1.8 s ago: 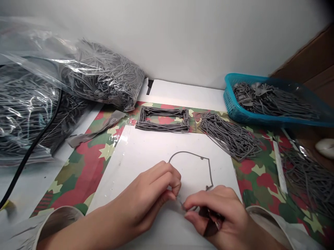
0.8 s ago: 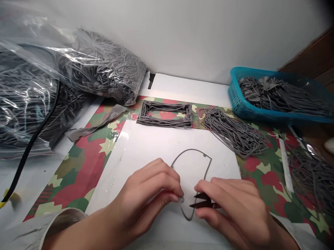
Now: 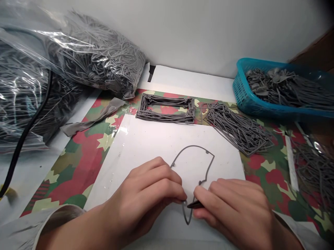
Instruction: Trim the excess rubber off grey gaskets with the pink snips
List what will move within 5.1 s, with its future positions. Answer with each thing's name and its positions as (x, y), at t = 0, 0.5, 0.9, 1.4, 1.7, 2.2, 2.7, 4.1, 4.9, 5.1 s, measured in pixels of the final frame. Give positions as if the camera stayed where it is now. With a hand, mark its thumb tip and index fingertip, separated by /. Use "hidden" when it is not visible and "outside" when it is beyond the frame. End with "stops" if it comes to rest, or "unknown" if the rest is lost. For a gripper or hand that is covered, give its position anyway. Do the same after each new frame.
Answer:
left hand: (174, 193)/(183, 204) (173, 193)/(184, 203) (174, 194)/(184, 204) (175, 196)/(185, 204) (176, 196)/(185, 203) (178, 198)/(185, 205) (180, 200)/(186, 204) (182, 203)/(186, 205) stops

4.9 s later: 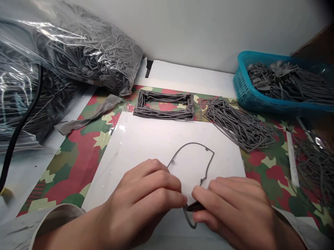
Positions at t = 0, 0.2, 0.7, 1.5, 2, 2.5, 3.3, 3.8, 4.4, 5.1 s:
grey rubber gasket: (191, 179) (191, 179) (191, 179) (189, 172) stops
small dark pink snips: (197, 206) (197, 206) (197, 207) (227, 197) (226, 199) (222, 198) (219, 201) (222, 201) (235, 193) (237, 168)
left hand: (179, 201)/(184, 205) (179, 202)/(184, 205) (180, 203)/(185, 206) (172, 201)/(184, 202) (175, 204)/(187, 201) (176, 205)/(188, 199) (176, 203)/(188, 193) (175, 201)/(187, 192) (175, 197)/(186, 190) (166, 180)/(179, 192)
right hand: (193, 215)/(190, 199) (194, 214)/(190, 198) (194, 215)/(192, 201) (192, 200)/(193, 204) (195, 201)/(190, 209) (194, 200)/(191, 205) (197, 201)/(191, 204) (198, 198)/(192, 204) (199, 192)/(194, 204) (211, 161)/(217, 174)

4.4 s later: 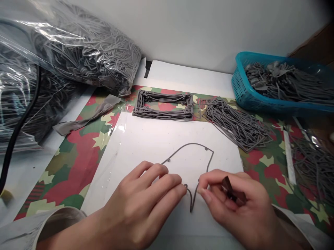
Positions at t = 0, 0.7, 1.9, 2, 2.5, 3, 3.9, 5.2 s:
grey rubber gasket: (188, 172) (189, 170) (166, 101) (165, 102) hidden hidden hidden hidden
grey rubber gasket: hidden hidden hidden hidden hidden (212, 97) (277, 88) (212, 144)
small dark pink snips: (233, 192) (235, 167) (206, 97) (198, 94) (198, 100) (221, 78) hidden hidden
left hand: (175, 196)/(185, 189) (166, 180)/(179, 192) (137, 80)/(136, 76) (142, 81)/(139, 76) (156, 91)/(152, 81) (183, 121)/(183, 110) (189, 85)/(159, 111) unknown
right hand: (199, 191)/(193, 203) (211, 160)/(216, 173) (189, 99)/(189, 99) (183, 95)/(184, 94) (189, 102)/(191, 99) (214, 85)/(215, 82) unknown

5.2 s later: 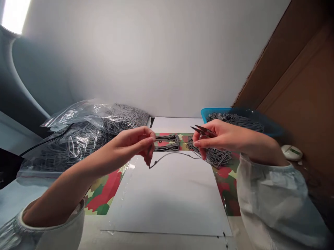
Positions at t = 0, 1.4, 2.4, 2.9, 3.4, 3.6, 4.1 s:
grey rubber gasket: (176, 156) (179, 185) (179, 185) (179, 187) (182, 187) (180, 184) (180, 184)
small dark pink snips: (204, 131) (216, 164) (209, 174) (206, 180) (211, 176) stops
right hand: (192, 147)/(198, 150) (202, 162)/(213, 180) (198, 173)/(198, 182) (199, 180)/(195, 180) (203, 175)/(202, 177) stops

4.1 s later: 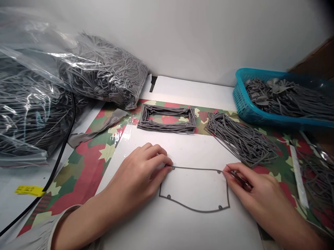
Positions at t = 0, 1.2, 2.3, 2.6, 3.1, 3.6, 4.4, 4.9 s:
grey rubber gasket: (195, 188) (195, 187) (206, 196) stops
small dark pink snips: (240, 179) (240, 181) (233, 228) (231, 230) (230, 226) stops
left hand: (166, 165)/(171, 169) (164, 166)/(172, 171) (180, 202)/(188, 217) (184, 207)/(196, 212) (182, 205)/(194, 211) (181, 202)/(191, 212) (182, 204)/(189, 214) (182, 206)/(189, 214)
right hand: (226, 174)/(224, 176) (226, 174)/(224, 175) (201, 211)/(199, 210) (203, 211)/(200, 213) (201, 211)/(196, 211) (201, 214)/(195, 214) (200, 212)/(198, 208) (204, 213)/(198, 211)

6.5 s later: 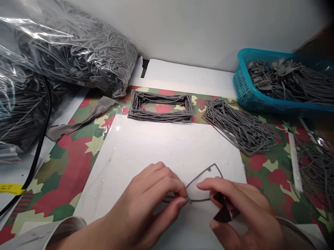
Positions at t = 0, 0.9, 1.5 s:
small dark pink snips: (224, 208) (228, 217) (225, 229)
left hand: (175, 195)/(185, 205) (174, 196)/(179, 206) (176, 202)/(188, 213)
right hand: (208, 223)/(203, 195) (219, 233)/(208, 204) (203, 206)/(190, 203)

